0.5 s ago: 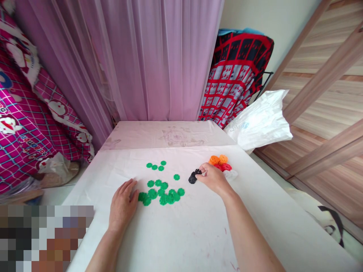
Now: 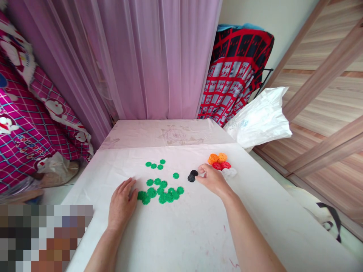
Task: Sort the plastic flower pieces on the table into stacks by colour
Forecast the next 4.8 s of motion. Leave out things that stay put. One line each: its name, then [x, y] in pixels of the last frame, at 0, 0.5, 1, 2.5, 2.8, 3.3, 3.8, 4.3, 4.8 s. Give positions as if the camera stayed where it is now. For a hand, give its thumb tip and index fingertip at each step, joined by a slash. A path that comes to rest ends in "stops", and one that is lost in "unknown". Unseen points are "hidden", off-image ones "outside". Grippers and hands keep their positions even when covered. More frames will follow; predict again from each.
stack of black flower pieces: [192, 177] [192, 177] [192, 177] [209, 171] stops
left hand: [135, 189]/[136, 181] [135, 189]/[136, 181] [135, 189]/[136, 181] [135, 189]/[135, 181] [135, 190]/[135, 181] [135, 189]/[135, 181] [136, 189]/[135, 181] [136, 189]/[135, 181] [160, 204]/[154, 179]
right hand: [197, 178]/[198, 172] [200, 181]/[199, 181] [189, 188]/[186, 180] [207, 181]/[204, 176] [209, 182]/[205, 179] [212, 180]/[211, 180] [212, 180]/[210, 180] [211, 180]/[209, 178] [170, 199]/[174, 177]

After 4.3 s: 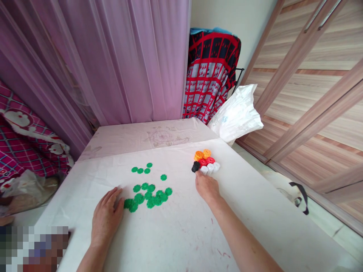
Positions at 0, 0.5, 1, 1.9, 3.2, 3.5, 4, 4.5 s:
pile of green flower pieces: [148, 195] [151, 196] [154, 182] [152, 180] stops
green plastic flower piece: hidden hidden hidden hidden hidden [163, 182] [163, 182] [170, 173]
left hand: [122, 198]/[122, 189] [150, 209]/[141, 184] [156, 169]/[151, 164] [128, 184]/[130, 177] [125, 181]/[125, 177] stops
right hand: [198, 176]/[196, 175] [159, 203]/[163, 179] [173, 164]/[170, 161] [170, 180]/[169, 177] [170, 175]/[170, 172] [170, 179]/[166, 173] [164, 184]/[162, 180] [171, 174]/[171, 172]

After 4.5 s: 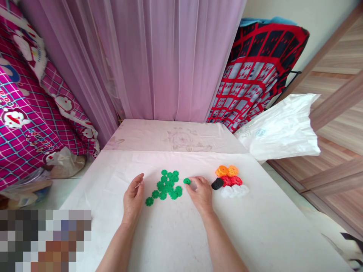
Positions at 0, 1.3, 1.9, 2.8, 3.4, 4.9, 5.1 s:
green plastic flower piece: [178, 190] [180, 190] [183, 186] [187, 180] [187, 181] hidden hidden
right hand: [188, 183]/[188, 180] [179, 193]/[179, 186] [184, 188]/[184, 184] [188, 183]/[188, 180] [184, 194]/[183, 187] [187, 187]/[187, 184] [176, 199]/[178, 194]

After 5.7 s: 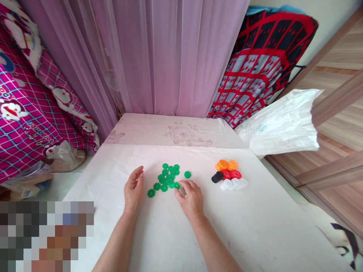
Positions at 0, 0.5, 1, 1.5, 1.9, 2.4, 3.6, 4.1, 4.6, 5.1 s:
green plastic flower piece: [177, 185] [188, 173] [188, 174] [188, 174] hidden hidden hidden hidden hidden hidden
green plastic flower piece: hidden hidden [171, 184] [173, 183] [187, 175] [188, 173] [188, 174] hidden hidden hidden
light green plastic flower piece: hidden hidden hidden hidden [173, 184] [173, 184] [179, 182] [188, 173] stops
right hand: [179, 187]/[179, 183] [189, 175]/[189, 173] [186, 179]/[184, 177] [170, 184]/[172, 179] [186, 178]/[188, 175] [189, 175]/[190, 174] [180, 183]/[180, 180] [189, 175]/[189, 173] [181, 178]/[178, 176] [174, 185]/[172, 179]

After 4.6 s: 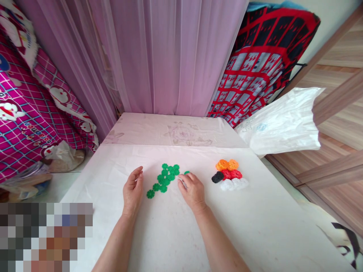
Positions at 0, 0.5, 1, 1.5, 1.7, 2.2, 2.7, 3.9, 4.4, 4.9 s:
green plastic flower piece: [171, 178] [173, 183] [174, 183] [177, 183] [178, 183] [178, 186] [188, 173] stops
green plastic flower piece: hidden hidden hidden hidden hidden [176, 172] [176, 172] [176, 182] stops
right hand: [181, 179]/[178, 176] [174, 186]/[172, 180] [174, 186]/[175, 183] [177, 187]/[177, 184] [177, 188]/[177, 181] [179, 188]/[179, 187] [189, 174]/[190, 173] [178, 186]/[177, 179] [176, 186]/[177, 184] [178, 185]/[179, 182]

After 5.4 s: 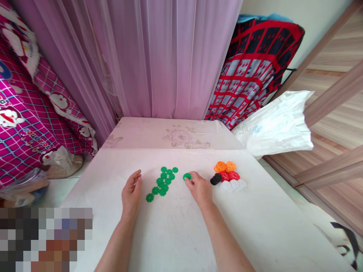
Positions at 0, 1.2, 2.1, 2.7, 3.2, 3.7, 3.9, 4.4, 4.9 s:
green plastic flower piece: hidden hidden hidden [172, 185] [172, 186] [173, 187] [179, 183] [193, 173] [187, 175]
green plastic flower piece: [150, 198] [150, 196] [153, 193] [155, 190] stops
left hand: [141, 177]/[140, 172] [148, 198]/[149, 191] [165, 191]/[166, 187] [139, 186]/[140, 180] [141, 187]/[141, 180] [142, 184]/[143, 178] [145, 181]/[145, 175] stops
right hand: [187, 178]/[189, 175] [181, 198]/[178, 198] [182, 197]/[178, 197] [171, 187]/[172, 183] [171, 189]/[173, 186] [174, 190]/[174, 186] [177, 187]/[178, 183] [192, 175]/[192, 173] [187, 176]/[188, 173]

